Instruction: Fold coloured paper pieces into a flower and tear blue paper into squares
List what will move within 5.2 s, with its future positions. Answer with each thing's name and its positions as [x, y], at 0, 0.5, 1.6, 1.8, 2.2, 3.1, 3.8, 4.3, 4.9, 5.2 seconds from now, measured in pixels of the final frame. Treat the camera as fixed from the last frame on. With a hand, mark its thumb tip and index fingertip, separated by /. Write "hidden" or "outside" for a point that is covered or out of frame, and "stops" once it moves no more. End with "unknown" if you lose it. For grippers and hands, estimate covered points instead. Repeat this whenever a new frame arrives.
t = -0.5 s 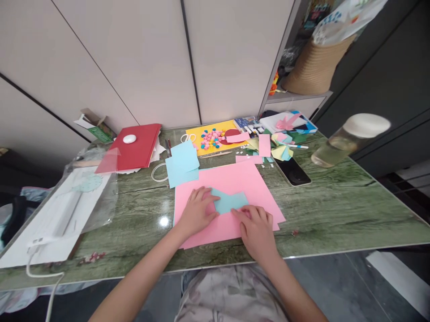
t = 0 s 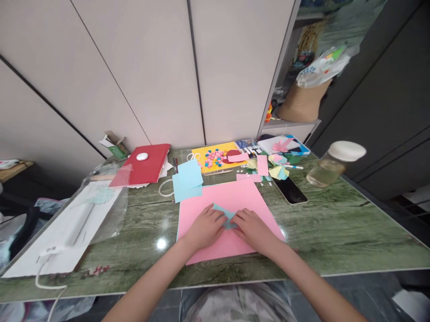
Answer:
light blue creased paper sheet: [228, 216] [230, 216] [226, 206] [227, 208] [226, 205] [226, 207] [224, 205] [231, 223] [224, 211] [228, 217]
left hand: [224, 229]/[228, 222] [225, 234]/[225, 227] [216, 194]/[220, 193] [216, 193]/[220, 193] [218, 198]/[220, 195] [218, 195]/[216, 201] [212, 190]/[214, 198] [228, 207]/[229, 208] [218, 196]/[218, 199] [223, 200]/[223, 203]
right hand: [236, 228]/[234, 225] [239, 229]/[235, 231] [235, 199]/[232, 197] [234, 200]/[232, 199] [234, 197]/[232, 197] [235, 195]/[233, 197] [230, 200]/[229, 181] [231, 204]/[229, 205] [246, 193]/[245, 196] [235, 197]/[234, 198]

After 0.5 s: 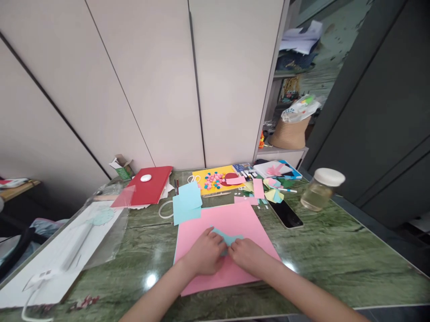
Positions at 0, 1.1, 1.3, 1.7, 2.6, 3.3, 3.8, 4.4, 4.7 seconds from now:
light blue creased paper sheet: [228, 240] [224, 228] [225, 230] [224, 227] [224, 229] [222, 227] [229, 247] [222, 234] [226, 240]
left hand: [224, 260]/[223, 252] [215, 216]/[219, 215] [215, 215]/[218, 215] [216, 220]/[218, 217] [216, 217]/[215, 223] [211, 212]/[212, 220] [226, 230]/[227, 230] [216, 218]/[217, 221] [221, 222]/[221, 225]
right hand: [237, 254]/[234, 257] [232, 221]/[229, 219] [232, 223]/[230, 221] [231, 219]/[229, 219] [232, 217]/[231, 219] [227, 222]/[227, 203] [229, 226]/[227, 227] [243, 216]/[242, 219] [233, 219]/[231, 220]

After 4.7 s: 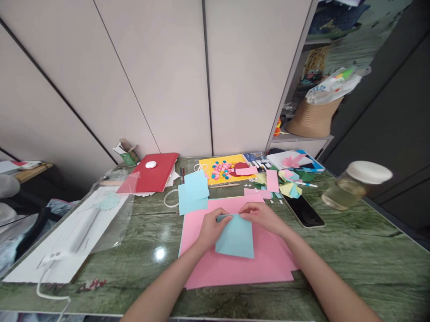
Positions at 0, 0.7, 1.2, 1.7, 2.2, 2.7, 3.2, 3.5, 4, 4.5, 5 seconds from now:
light blue creased paper sheet: [235, 236] [241, 212] [233, 254] [243, 240] [237, 243] [237, 248] [236, 239] [240, 247] [247, 243] [241, 239] [238, 241]
left hand: [230, 216]/[230, 220] [223, 217]/[226, 217] [231, 227]/[234, 229] [220, 220]/[221, 222] [233, 222]/[232, 226] [235, 224]/[235, 227] [229, 218]/[229, 222] [234, 226]/[236, 225] [224, 223]/[225, 225] [233, 223]/[231, 227] [231, 221]/[226, 226]
right hand: [243, 214]/[241, 215] [253, 200]/[253, 202] [235, 228]/[235, 232] [245, 218]/[247, 221] [241, 220]/[240, 221] [245, 225]/[243, 226] [249, 214]/[247, 215] [242, 224]/[244, 228] [247, 219]/[248, 222] [244, 217]/[242, 219] [249, 219]/[248, 221]

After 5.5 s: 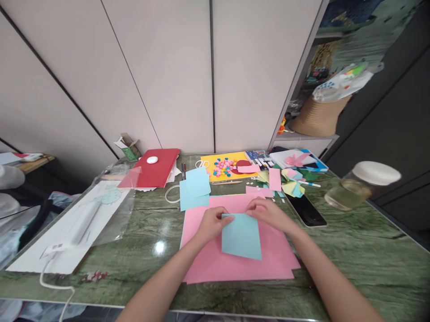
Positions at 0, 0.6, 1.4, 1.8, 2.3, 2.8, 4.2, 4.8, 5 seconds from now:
light blue creased paper sheet: [241, 236] [239, 253] [246, 234] [244, 247] [238, 239] [241, 239] [243, 238] [239, 239] [235, 233]
left hand: [232, 217]/[228, 221] [235, 228]/[236, 229] [226, 210]/[227, 207] [236, 227]/[235, 228] [229, 220]/[226, 223] [232, 221]/[229, 223] [235, 221]/[231, 223] [233, 220]/[230, 224] [228, 215]/[223, 219]
right hand: [250, 211]/[250, 213] [240, 226]/[241, 229] [253, 211]/[253, 215] [244, 223]/[242, 224] [255, 219]/[254, 220] [248, 217]/[249, 220] [248, 217]/[247, 218] [251, 219]/[249, 220] [260, 212]/[259, 214]

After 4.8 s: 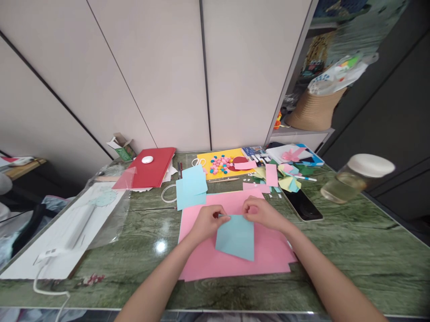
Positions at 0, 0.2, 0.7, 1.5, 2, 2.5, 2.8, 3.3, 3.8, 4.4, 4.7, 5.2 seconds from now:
light blue creased paper sheet: [236, 236] [232, 231] [237, 236] [249, 236] [240, 234] [239, 243] [229, 227] [240, 244] [236, 239] [229, 253] [227, 250] [229, 246]
left hand: [230, 218]/[226, 222] [224, 213]/[220, 217] [230, 217]/[228, 219] [223, 219]/[225, 219] [232, 216]/[229, 214] [233, 221]/[229, 223] [223, 211]/[218, 213] [235, 226]/[233, 224] [235, 221]/[231, 202] [233, 235]/[229, 236] [236, 228]/[233, 231] [233, 223]/[233, 230]
right hand: [248, 216]/[246, 217] [256, 209]/[256, 210] [243, 214]/[242, 216] [248, 212]/[249, 214] [245, 212]/[246, 215] [242, 219]/[240, 220] [254, 208]/[257, 210] [233, 219]/[221, 213] [234, 217]/[225, 208] [235, 228]/[235, 228] [236, 224]/[238, 226] [235, 222]/[237, 225]

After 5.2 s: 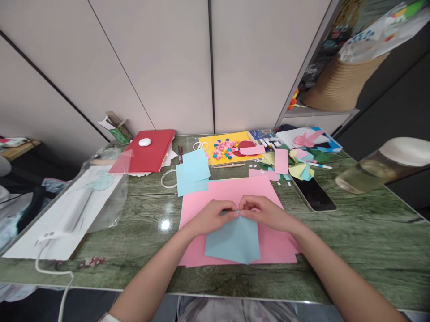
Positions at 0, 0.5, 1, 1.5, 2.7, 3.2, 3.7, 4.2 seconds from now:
light blue creased paper sheet: [233, 238] [232, 236] [233, 234] [235, 230] [236, 228] [236, 226] [239, 216] [238, 202]
left hand: [239, 214]/[238, 220] [237, 211]/[236, 217] [237, 210]/[237, 216] [236, 208]/[236, 213] [237, 220]/[226, 219] [237, 215]/[226, 218] [234, 217]/[232, 205] [228, 198]/[224, 195]
right hand: [241, 213]/[243, 215] [240, 209]/[242, 212] [240, 209]/[241, 211] [242, 204]/[243, 207] [242, 198]/[252, 204] [244, 194]/[255, 201] [247, 191]/[254, 198] [255, 184]/[264, 193]

